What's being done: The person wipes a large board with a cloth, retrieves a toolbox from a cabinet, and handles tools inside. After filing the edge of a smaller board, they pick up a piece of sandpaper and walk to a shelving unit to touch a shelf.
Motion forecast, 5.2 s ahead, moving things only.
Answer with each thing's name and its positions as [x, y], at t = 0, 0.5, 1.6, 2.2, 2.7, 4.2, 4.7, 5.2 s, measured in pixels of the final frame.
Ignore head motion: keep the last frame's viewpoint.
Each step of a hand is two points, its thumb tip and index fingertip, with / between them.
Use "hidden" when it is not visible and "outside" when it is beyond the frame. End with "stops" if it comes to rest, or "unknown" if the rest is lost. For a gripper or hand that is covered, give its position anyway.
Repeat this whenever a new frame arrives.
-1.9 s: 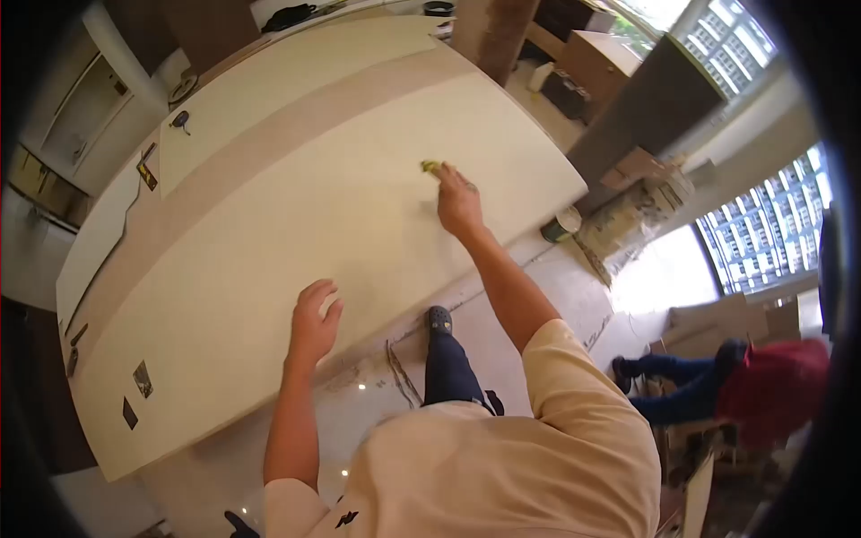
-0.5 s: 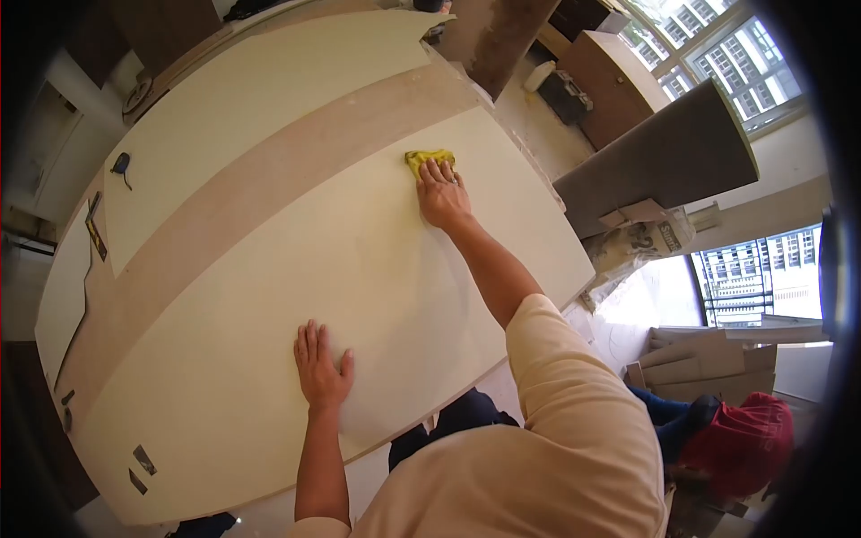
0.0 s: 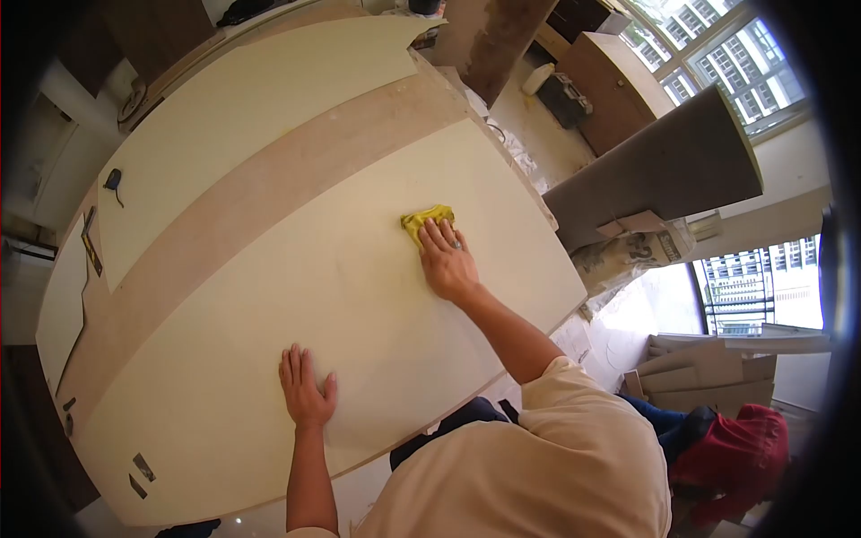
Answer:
yellow cloth: [426, 222] [419, 163] [424, 223] [396, 221] [410, 163] [416, 205] [424, 262] [440, 267]
right hand: [422, 241]/[423, 218] [414, 192]/[414, 173] [450, 216]/[457, 200] [405, 222]/[405, 200] [411, 184]/[408, 162] [428, 210]/[418, 190] [431, 274]/[416, 253] [453, 283]/[435, 262]

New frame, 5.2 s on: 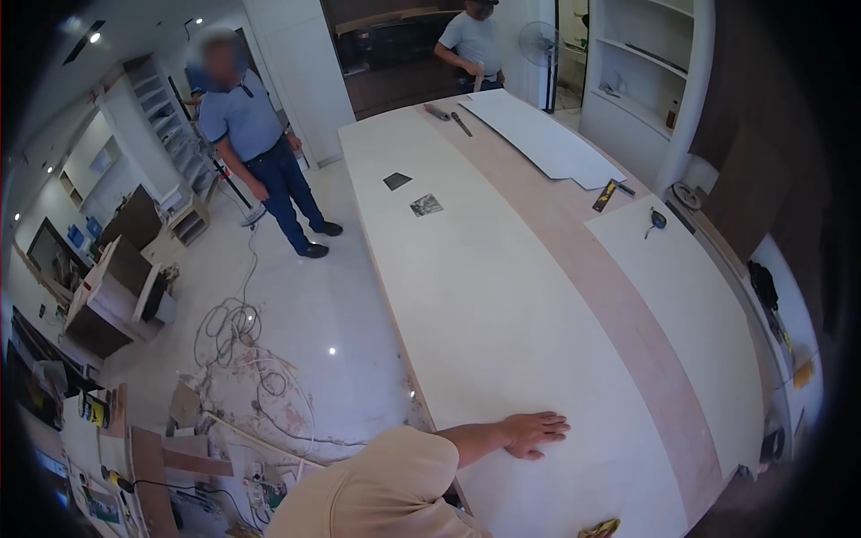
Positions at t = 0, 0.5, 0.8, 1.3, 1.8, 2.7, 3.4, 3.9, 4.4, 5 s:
yellow cloth: [600, 529] [585, 512] [611, 520] [600, 480] [630, 452] [592, 498] [613, 428] [547, 345] [621, 404] [593, 474]
left hand: [540, 455]/[564, 435] [534, 455]/[558, 436] [547, 455]/[570, 439] [504, 440]/[528, 402] unknown
right hand: outside/[605, 525] [576, 519]/[594, 508] [597, 532]/[615, 527] [596, 488]/[615, 479] [617, 463]/[632, 454] [583, 507]/[599, 500] [608, 437]/[622, 427] [543, 356]/[555, 339] [617, 414]/[630, 406] [583, 483]/[602, 477]

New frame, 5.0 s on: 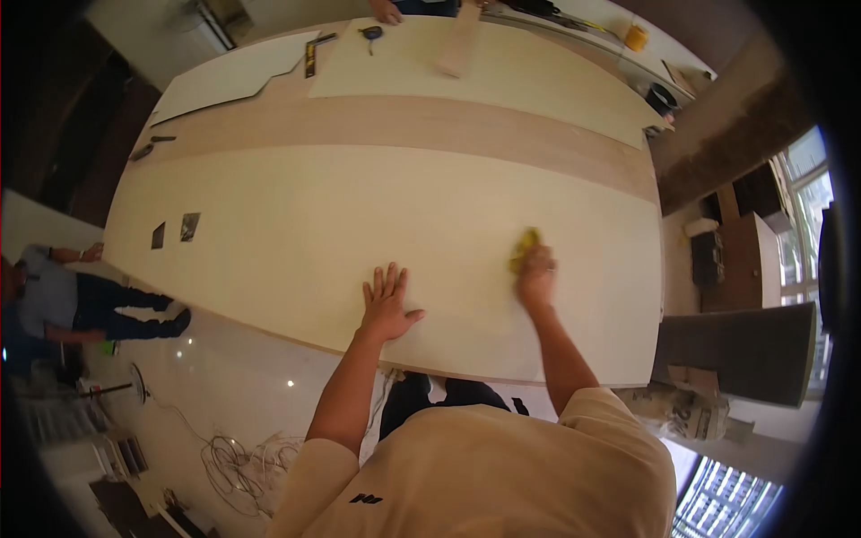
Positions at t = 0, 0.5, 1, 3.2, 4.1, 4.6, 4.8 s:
yellow cloth: [525, 250] [376, 211] [327, 227] [197, 251] [150, 327] [173, 403] [188, 472]
dark square of sandpaper: [159, 235] [159, 235] [159, 235] [190, 401] [175, 430] [307, 516] [348, 518]
left hand: [422, 312]/[404, 270] [287, 424]/[284, 420] [240, 429]/[242, 432] [197, 411]/[195, 411] [177, 432]/[176, 434] [303, 514]/[313, 521] [346, 518]/[356, 525]
right hand: [527, 264]/[535, 245] [390, 223]/[388, 199] [334, 217]/[334, 220] [201, 243]/[205, 239] [163, 304]/[166, 306] [179, 391]/[182, 394] [190, 466]/[194, 468]

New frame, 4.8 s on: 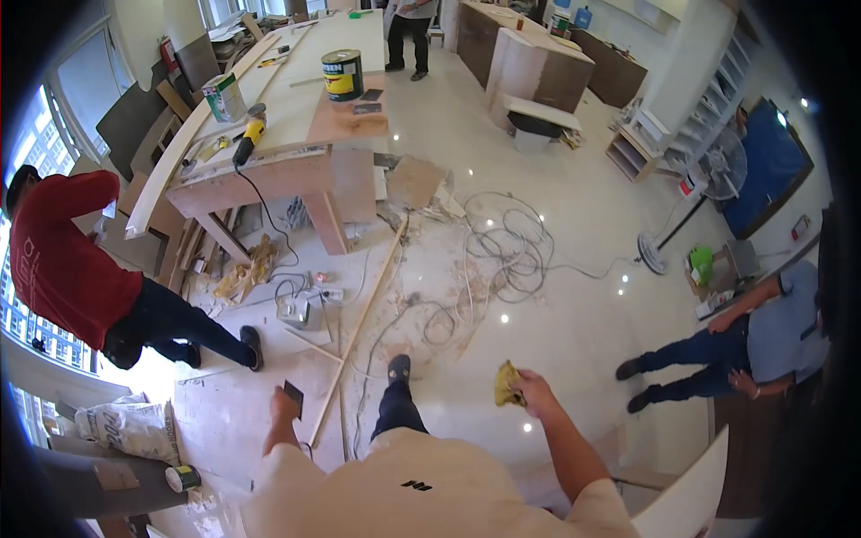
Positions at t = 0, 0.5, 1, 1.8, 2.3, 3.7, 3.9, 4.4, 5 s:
yellow cloth: [507, 385] [325, 109] hidden hidden hidden hidden hidden hidden hidden
dark square of sandpaper: [292, 398] [310, 353] [423, 263] outside outside stops
left hand: [292, 400]/[282, 391] [304, 358]/[297, 354] [423, 262]/[418, 248] [650, 382]/[648, 381] [715, 377]/[713, 377] [737, 395]/[735, 393] [741, 405]/[740, 404] [739, 457]/[737, 457] [727, 519]/[729, 515]
right hand: [511, 384]/[508, 373] [375, 185]/[373, 183] [592, 442]/[597, 443] outside [665, 529]/[660, 529] [732, 457]/[729, 468] [730, 459]/[727, 471] [731, 498]/[729, 497] unknown

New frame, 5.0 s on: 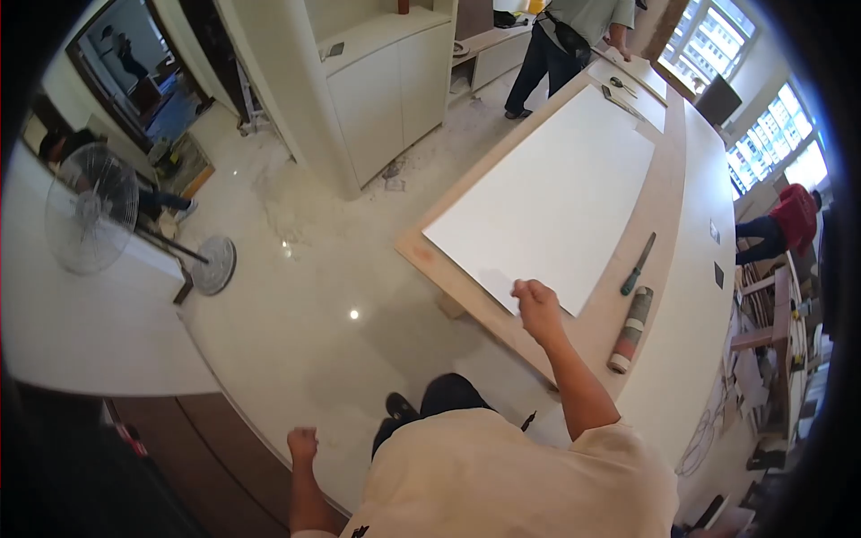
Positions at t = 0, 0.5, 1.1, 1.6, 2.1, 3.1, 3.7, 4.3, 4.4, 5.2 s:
white cabinet door: [369, 118] [369, 118] [370, 102] [349, 113] [367, 108] [369, 132] [349, 137] [357, 120] [358, 117] [446, 107]
gray toolbox with yellow handle: hidden hidden hidden hidden hidden [363, 124] [361, 136] [361, 129] [360, 127] [417, 98]
left hand: [314, 429]/[315, 438] [339, 140]/[338, 146] [387, 62]/[385, 54] [398, 57]/[391, 52] [406, 54]/[403, 55] [409, 96]/[414, 103] [399, 107]/[398, 104] [395, 97]/[383, 109] [395, 101]/[383, 109] [465, 93]/[462, 100]
right hand: [520, 282]/[515, 298] [397, 160]/[394, 167] [462, 121]/[455, 125] [497, 35]/[491, 39] [435, 15]/[434, 20] [383, 125]/[381, 125] [363, 132]/[357, 129] [361, 123]/[358, 126] [362, 120]/[358, 123] [408, 94]/[407, 101]

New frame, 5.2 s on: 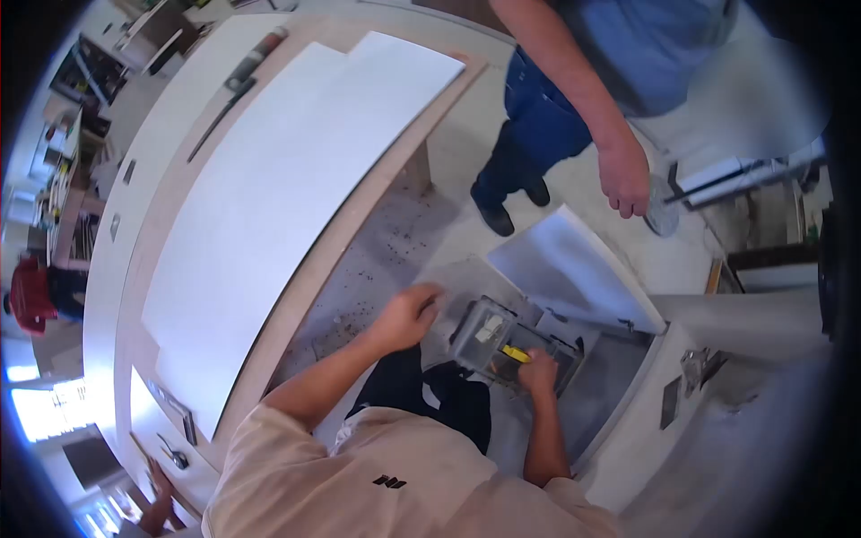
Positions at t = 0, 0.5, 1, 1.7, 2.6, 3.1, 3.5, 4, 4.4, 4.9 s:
gray toolbox with yellow handle: [515, 351] [290, 310] [233, 219] [247, 196] [191, 209] [180, 201] [174, 210] [176, 215] [179, 214] [187, 207]
left hand: [436, 308]/[440, 290] [256, 370]/[247, 317] [228, 287]/[225, 268] [257, 289]/[227, 258] [155, 227]/[155, 216] stops
right hand: [529, 364]/[527, 355] [356, 293]/[343, 278] [246, 190]/[242, 192] [291, 211]/[297, 226] [279, 140]/[288, 151] [267, 183]/[274, 181] [278, 196]/[291, 175] [268, 202]/[285, 176] [276, 195]/[284, 181] [266, 184]/[270, 175]

